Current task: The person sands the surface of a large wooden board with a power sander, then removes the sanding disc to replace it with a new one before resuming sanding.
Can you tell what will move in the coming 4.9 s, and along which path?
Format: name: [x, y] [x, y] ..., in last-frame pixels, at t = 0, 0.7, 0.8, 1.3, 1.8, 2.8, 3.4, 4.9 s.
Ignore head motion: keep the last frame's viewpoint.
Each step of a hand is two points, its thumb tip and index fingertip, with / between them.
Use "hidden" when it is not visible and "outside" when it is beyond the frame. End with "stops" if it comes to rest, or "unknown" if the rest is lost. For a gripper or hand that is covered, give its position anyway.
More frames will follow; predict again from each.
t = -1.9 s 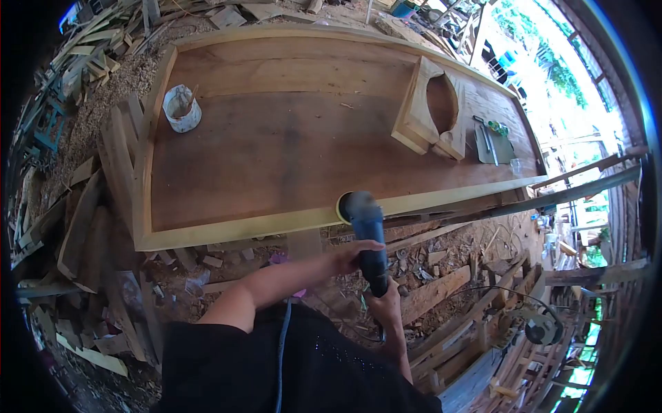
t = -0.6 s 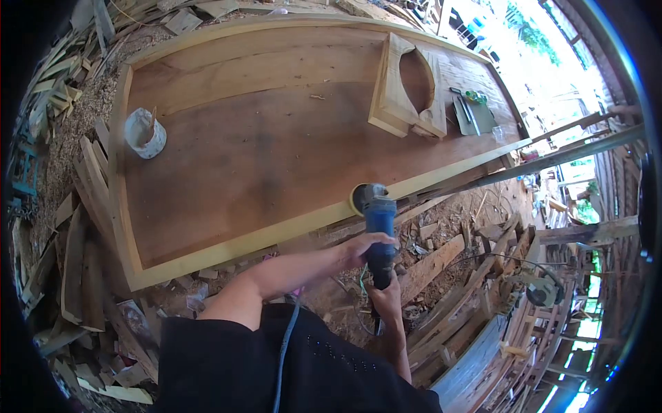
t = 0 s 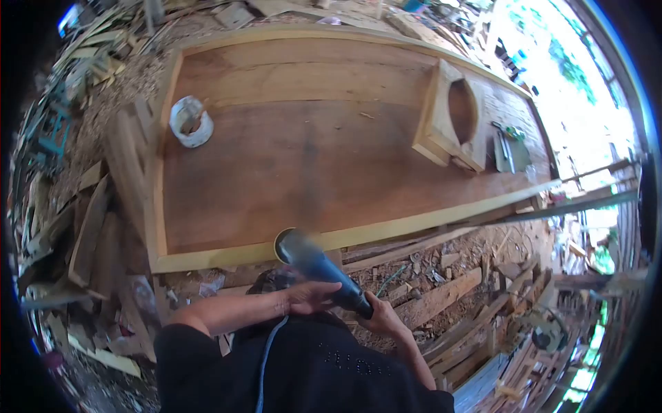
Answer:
blue power sander: [321, 271] [437, 268] [446, 266] [451, 261] [444, 249] [439, 256] [482, 214] [506, 202]
left hand: [338, 287]/[344, 282] [450, 274]/[447, 277] [459, 271]/[454, 273] [452, 277]/[446, 277] [427, 284]/[424, 285] [402, 290]/[397, 278] [460, 244]/[456, 238] [485, 222]/[481, 220]
right hand: [358, 317]/[364, 302] [427, 312]/[434, 300] [432, 307]/[440, 294] [436, 301]/[444, 289] [412, 293]/[421, 279] [438, 255]/[423, 251] [490, 205]/[482, 204] [515, 193]/[507, 194]

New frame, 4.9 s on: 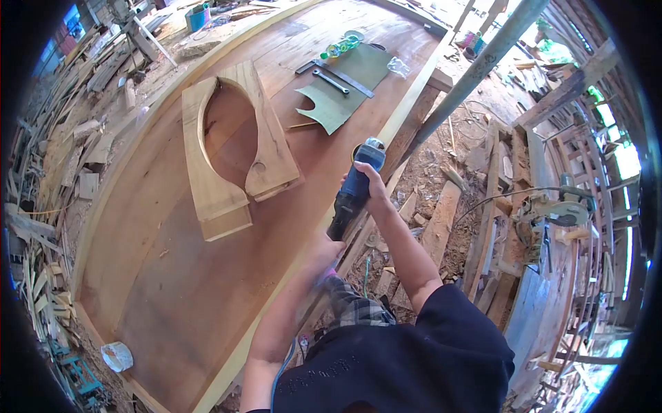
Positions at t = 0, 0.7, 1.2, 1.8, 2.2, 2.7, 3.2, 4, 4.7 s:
blue power sander: [356, 187] [258, 353] [330, 261] [308, 295] [259, 383] [303, 310] [359, 203] [266, 394] [296, 340]
left hand: [344, 245]/[339, 243] [281, 397]/[275, 395] [322, 319]/[318, 312] [317, 349]/[311, 342] outside [320, 365]/[314, 361] [358, 265]/[349, 261] outside [332, 382]/[321, 375]
right hand: [358, 163]/[351, 170] [245, 354]/[248, 345] [328, 244]/[324, 244] [302, 279]/[302, 275] [245, 382]/[245, 373] [293, 304]/[294, 299] [358, 183]/[352, 189] [250, 394]/[250, 386] [282, 330]/[283, 328]

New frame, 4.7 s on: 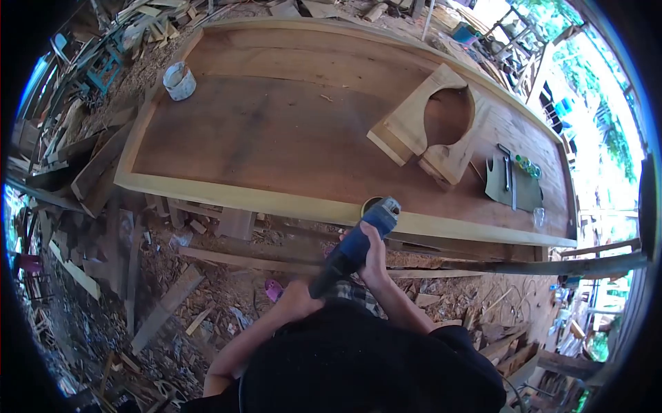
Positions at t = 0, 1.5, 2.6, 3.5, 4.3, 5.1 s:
blue power sander: [357, 245] [170, 224] [118, 197] [94, 165] [94, 161] [110, 111]
left hand: [324, 302]/[319, 289] [192, 278]/[190, 271] [114, 240]/[119, 234] [85, 197]/[90, 191] [84, 190]/[90, 183] [90, 130]/[97, 128]
right hand: [363, 226]/[356, 228] [159, 207]/[163, 211] [120, 174]/[123, 187] [98, 146]/[102, 155] [98, 144]/[103, 149] [116, 100]/[119, 105]

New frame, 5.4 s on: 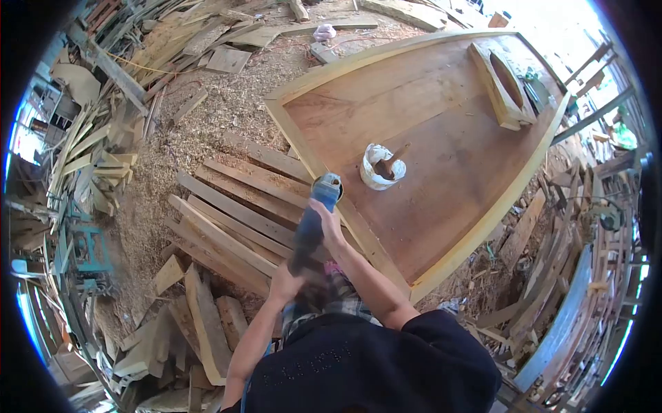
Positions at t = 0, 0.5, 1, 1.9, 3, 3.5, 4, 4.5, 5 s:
blue power sander: [312, 222] [329, 222] [303, 206] [281, 175] [245, 101] [259, 72] [279, 60] [298, 66] [330, 51]
left hand: [307, 275]/[297, 267] [306, 270]/[301, 258] [281, 256]/[279, 244] [263, 219]/[260, 211] [216, 130]/[222, 123] [229, 96]/[235, 95] [247, 82]/[258, 77] [291, 67]/[295, 76] [320, 51]/[323, 58]
right hand: [312, 202]/[313, 205] [328, 204]/[334, 207] [298, 191]/[305, 192] [280, 161]/[287, 165] [245, 90]/[251, 95] [262, 61]/[267, 69] [263, 63]/[267, 68] [275, 67]/[283, 76] [300, 55]/[305, 62]

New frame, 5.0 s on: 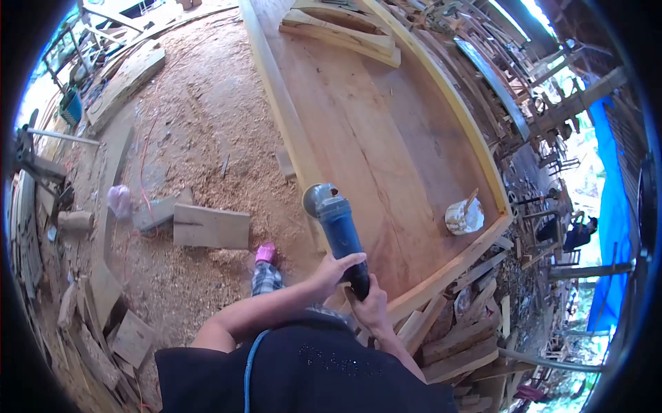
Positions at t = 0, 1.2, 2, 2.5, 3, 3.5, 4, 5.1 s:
blue power sander: [342, 237] [297, 125] [264, 47] [261, 26] [255, 12] [252, 6] outside outside
left hand: [363, 256]/[357, 252] [309, 131]/[310, 141] [267, 41]/[271, 50] [265, 22]/[267, 30] [258, 4]/[260, 13] outside/[259, 7] outside outside/[269, 1]
right hand: [348, 289]/[362, 281] [297, 170]/[311, 164] [256, 70]/[268, 67] [253, 42]/[263, 40] [247, 24]/[257, 22] [247, 15]/[256, 14] outside [249, 3]/[255, 3]

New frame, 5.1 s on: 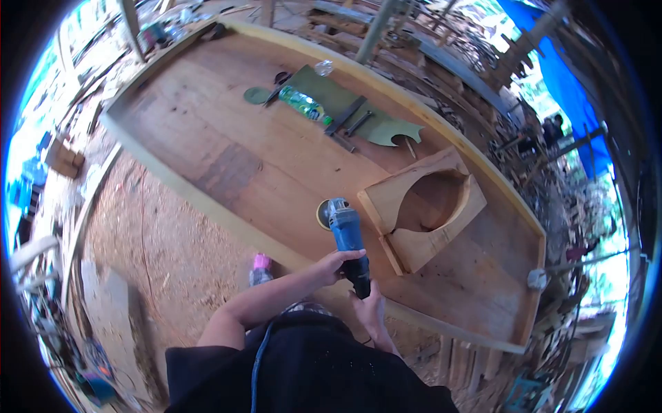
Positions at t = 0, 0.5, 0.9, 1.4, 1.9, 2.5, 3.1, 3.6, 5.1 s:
blue power sander: [349, 243] [318, 193] [334, 189] [339, 215] [319, 184] [342, 200] [292, 193] [341, 183] [282, 143]
left hand: [363, 251]/[361, 254] [331, 203]/[329, 209] [343, 203]/[339, 204] [349, 231]/[345, 230] [329, 196]/[326, 199] [351, 215]/[349, 215] [306, 206]/[307, 212] [349, 199]/[348, 202] [291, 153]/[293, 159]
right hand: [349, 292]/[362, 285] [308, 237]/[324, 235] [317, 232]/[333, 228] [323, 259]/[340, 254] [308, 231]/[322, 224] [327, 245]/[342, 238] [296, 245]/[310, 231] [328, 229]/[343, 221] [280, 189]/[293, 177]

